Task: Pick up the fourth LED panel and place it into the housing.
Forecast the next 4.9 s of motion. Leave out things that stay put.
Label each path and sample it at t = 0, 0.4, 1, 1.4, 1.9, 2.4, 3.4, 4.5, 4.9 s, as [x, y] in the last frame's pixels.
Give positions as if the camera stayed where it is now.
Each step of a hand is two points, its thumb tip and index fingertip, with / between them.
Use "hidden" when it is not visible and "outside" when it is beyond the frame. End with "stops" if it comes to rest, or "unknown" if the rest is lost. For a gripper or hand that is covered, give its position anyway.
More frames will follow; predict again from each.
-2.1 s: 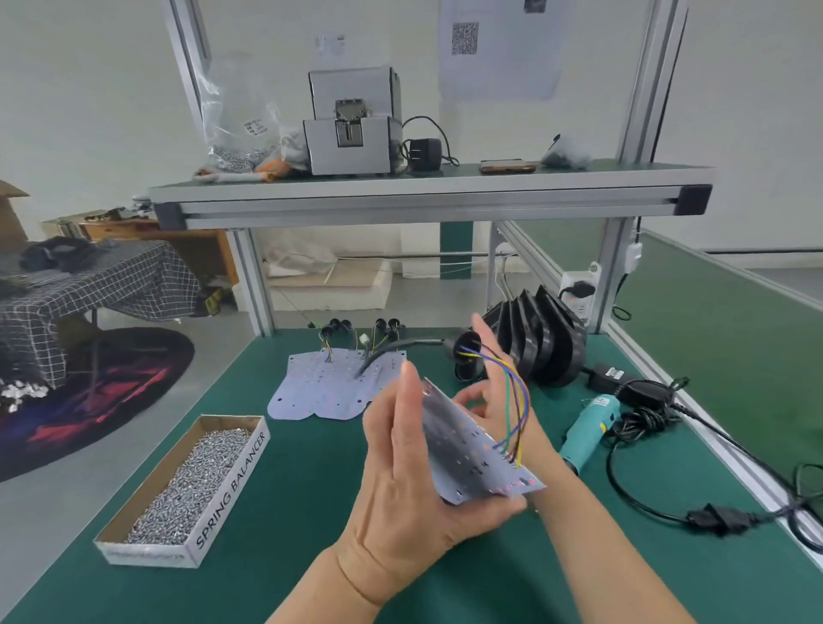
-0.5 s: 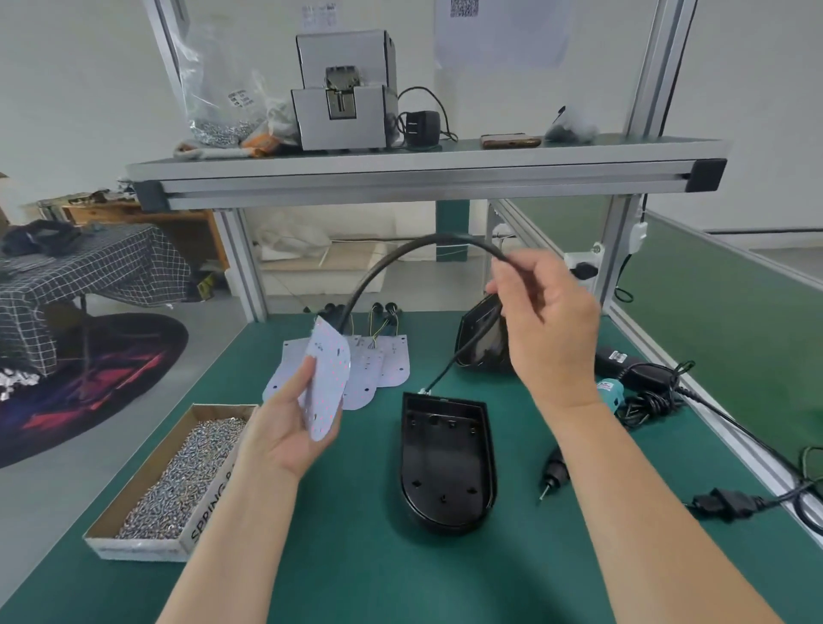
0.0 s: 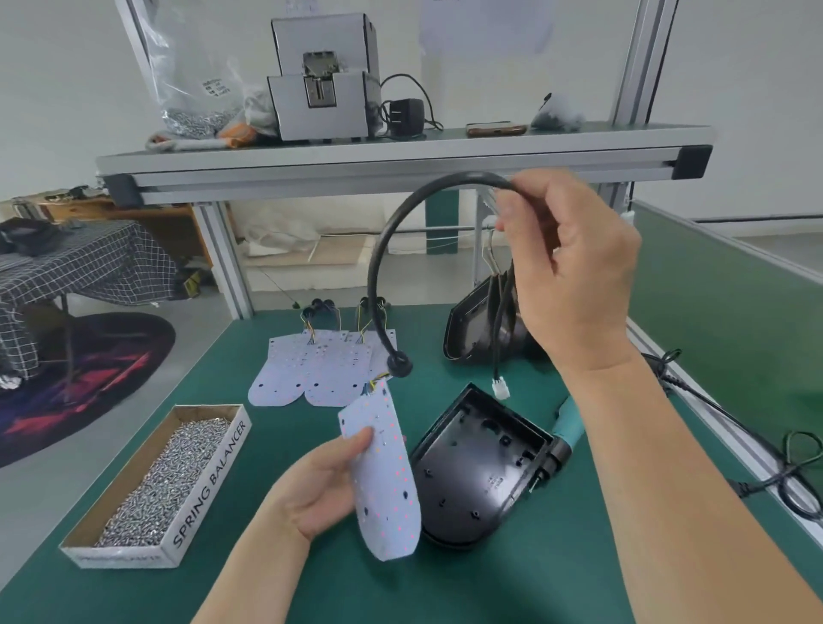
white LED panel with black cable: [382, 470] [445, 473] [431, 468] [415, 475] [417, 497] [378, 448] [319, 429] [386, 472] [391, 460]
black plastic housing: [476, 466] [476, 466] [476, 466] [476, 466] [476, 466] [456, 401] [379, 379] [432, 446] [427, 431]
left hand: [380, 437]/[403, 434] [444, 435]/[463, 438] [431, 431]/[445, 428] [405, 436]/[427, 432] [412, 454]/[431, 450] [378, 403]/[400, 391] [305, 393]/[327, 370] [388, 439]/[402, 431] [404, 438]/[419, 417]
right hand: [519, 190]/[510, 194] [544, 188]/[532, 198] [591, 173]/[576, 179] [614, 176]/[594, 182] [578, 189]/[562, 199] [455, 301]/[457, 311] [537, 361]/[542, 366] [416, 382]/[421, 378] [416, 373]/[429, 365]

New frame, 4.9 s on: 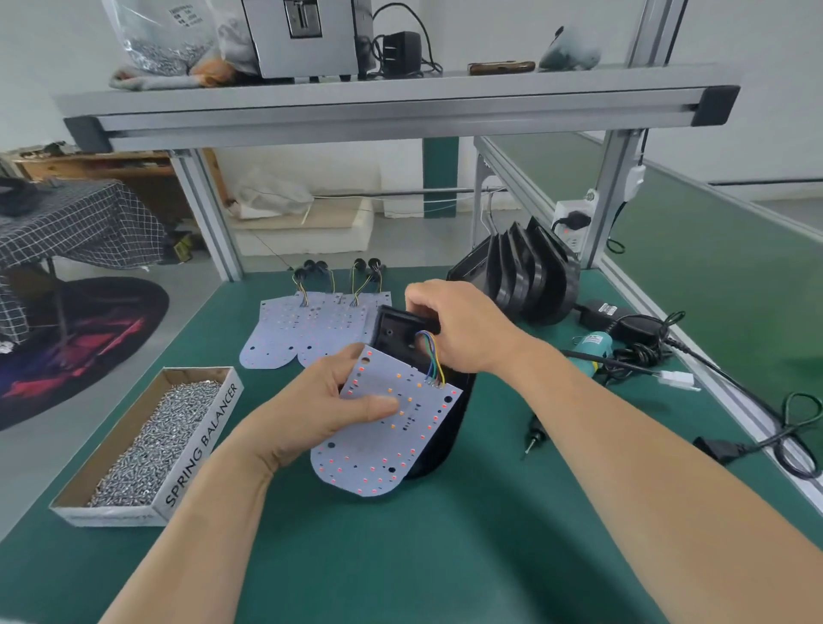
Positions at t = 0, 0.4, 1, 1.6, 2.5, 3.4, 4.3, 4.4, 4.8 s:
white LED panel with black cable: [385, 422] [383, 421] [394, 418] [390, 400] [414, 418] [432, 448] [411, 432] [411, 427] [433, 431]
black plastic housing: [422, 392] [426, 400] [432, 405] [408, 383] [412, 417] [427, 447] [412, 433] [411, 428] [422, 414]
left hand: [397, 400]/[413, 379] [394, 393]/[407, 380] [403, 389]/[415, 377] [391, 370]/[398, 354] [384, 368]/[345, 321] [422, 395]/[416, 369] [406, 385]/[397, 354] [406, 379]/[396, 354] [402, 392]/[409, 368]
right hand: [411, 334]/[424, 325] [417, 356]/[388, 352] [398, 312]/[440, 349] [477, 279]/[467, 289] [448, 361]/[456, 366] [427, 398]/[411, 398] [442, 371]/[449, 377] [442, 370]/[447, 373] [468, 398]/[429, 346]

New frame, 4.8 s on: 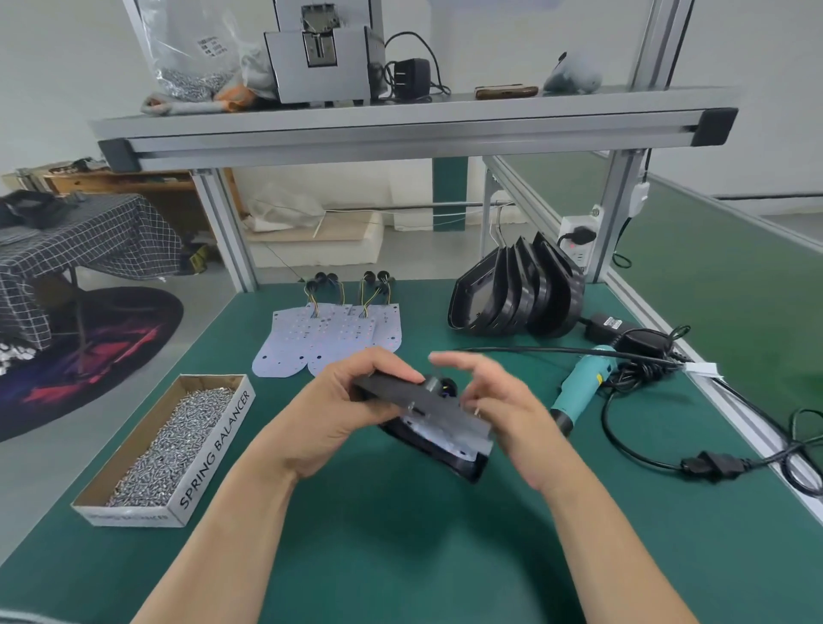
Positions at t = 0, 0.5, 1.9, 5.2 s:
white LED panel with black cable: [437, 439] hidden hidden [363, 375]
black plastic housing: [427, 422] [376, 446] [373, 457] [367, 442]
left hand: [407, 399]/[414, 376] [344, 447]/[334, 425] [351, 428]/[350, 411] [377, 389]/[391, 405]
right hand: [471, 407]/[434, 356] [422, 421]/[421, 427] [353, 379]/[361, 397] [412, 370]/[413, 330]

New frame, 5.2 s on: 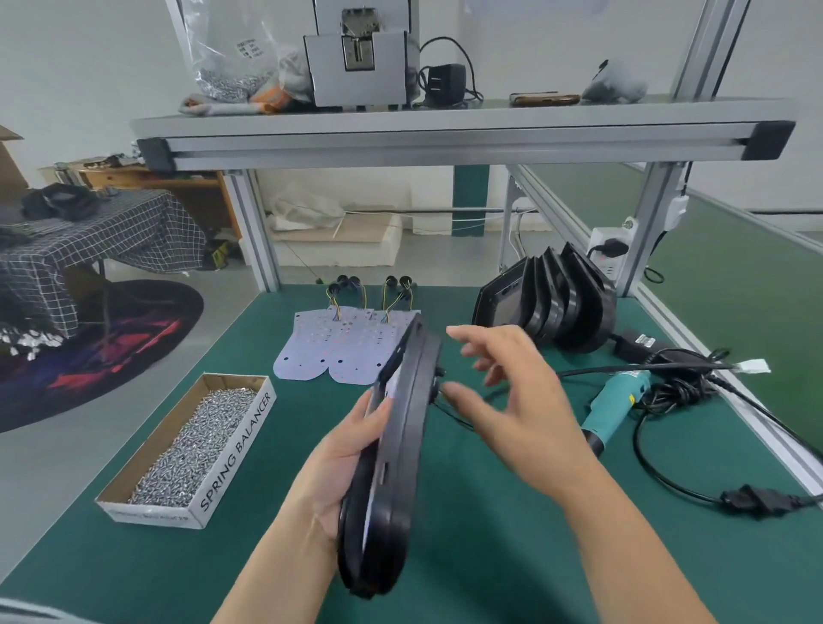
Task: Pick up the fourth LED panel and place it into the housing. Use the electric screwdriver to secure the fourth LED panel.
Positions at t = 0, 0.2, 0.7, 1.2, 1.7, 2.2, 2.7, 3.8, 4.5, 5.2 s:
white LED panel with black cable: [390, 386] [421, 464] [441, 464] hidden hidden hidden [478, 460] [452, 462] stops
black plastic housing: [392, 457] [423, 467] [454, 450] [464, 473] [469, 461] [488, 444] [481, 461] [453, 461] stops
left hand: [404, 401]/[418, 419] [418, 408]/[407, 361] [428, 443]/[431, 425] [435, 471]/[438, 424] [448, 464]/[465, 417] [462, 447]/[489, 396] [458, 430]/[464, 389] [434, 425]/[431, 422] [428, 428]/[429, 424] [233, 415]/[245, 419]
right hand: [442, 385]/[444, 343] [473, 359]/[439, 385] [457, 465]/[437, 399] [471, 489]/[442, 436] [462, 480]/[452, 408] [494, 457]/[479, 407] [490, 412]/[509, 339] [471, 454]/[485, 417] [477, 447]/[483, 437] [476, 445]/[484, 433]

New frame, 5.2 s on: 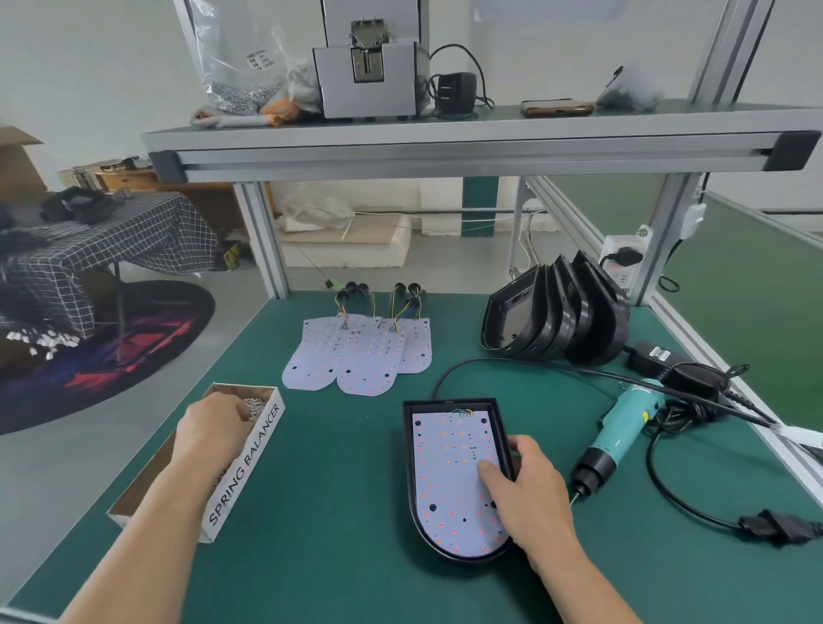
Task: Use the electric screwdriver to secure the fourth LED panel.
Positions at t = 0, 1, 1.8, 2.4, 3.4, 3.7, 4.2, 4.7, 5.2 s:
teal electric screwdriver: [619, 434] [619, 434] [619, 434] [618, 435] [732, 339] [636, 354] [626, 352] [618, 350] [618, 347]
pinch of small silver screws: hidden hidden [472, 434] [490, 435] [496, 436] [498, 437] [495, 433] [488, 433] [486, 438]
left hand: [242, 425]/[254, 430] [229, 433]/[231, 438] [476, 427]/[483, 426] [493, 438]/[493, 434] [493, 443]/[501, 438] [492, 445]/[500, 439] [489, 444]/[496, 438] [485, 445]/[490, 432] [485, 448]/[483, 424]
right hand: [485, 461]/[493, 449] [486, 463]/[492, 453] [479, 458]/[493, 447] [599, 420]/[658, 397] [700, 297]/[704, 314] [595, 324]/[604, 340] [590, 322]/[597, 336] [579, 321]/[586, 337] [576, 320]/[583, 335]

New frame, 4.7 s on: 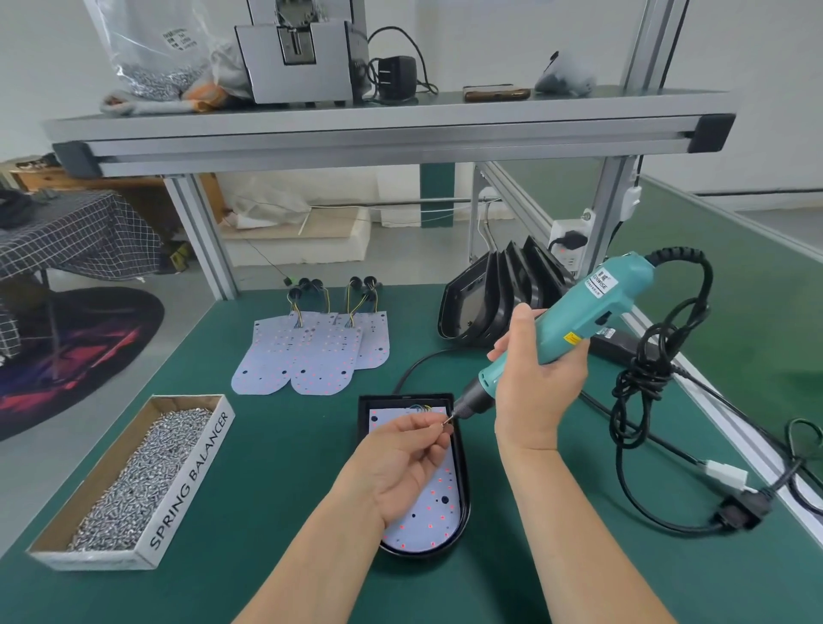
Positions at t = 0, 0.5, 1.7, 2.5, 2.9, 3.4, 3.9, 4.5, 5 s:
teal electric screwdriver: [557, 332] [557, 329] [497, 341] [467, 337] [559, 353] [567, 397] [576, 398] [592, 396] [584, 394]
pinch of small silver screws: [445, 423] [444, 428] hidden hidden hidden [424, 452] [409, 453] [414, 457] [422, 456]
left hand: [442, 435]/[446, 422] [443, 438]/[440, 414] [398, 430]/[415, 415] [399, 432]/[423, 410] [400, 434]/[422, 406] [390, 461]/[406, 442] [404, 442]/[412, 455] [410, 477]/[418, 466] [416, 471]/[411, 461]
right hand: [523, 306]/[531, 320] [521, 304]/[528, 319] [459, 327]/[474, 332] [434, 331]/[451, 347] [526, 325]/[530, 342] [557, 353]/[551, 368] [566, 352]/[556, 366] [574, 355]/[571, 365] [561, 352]/[566, 363]

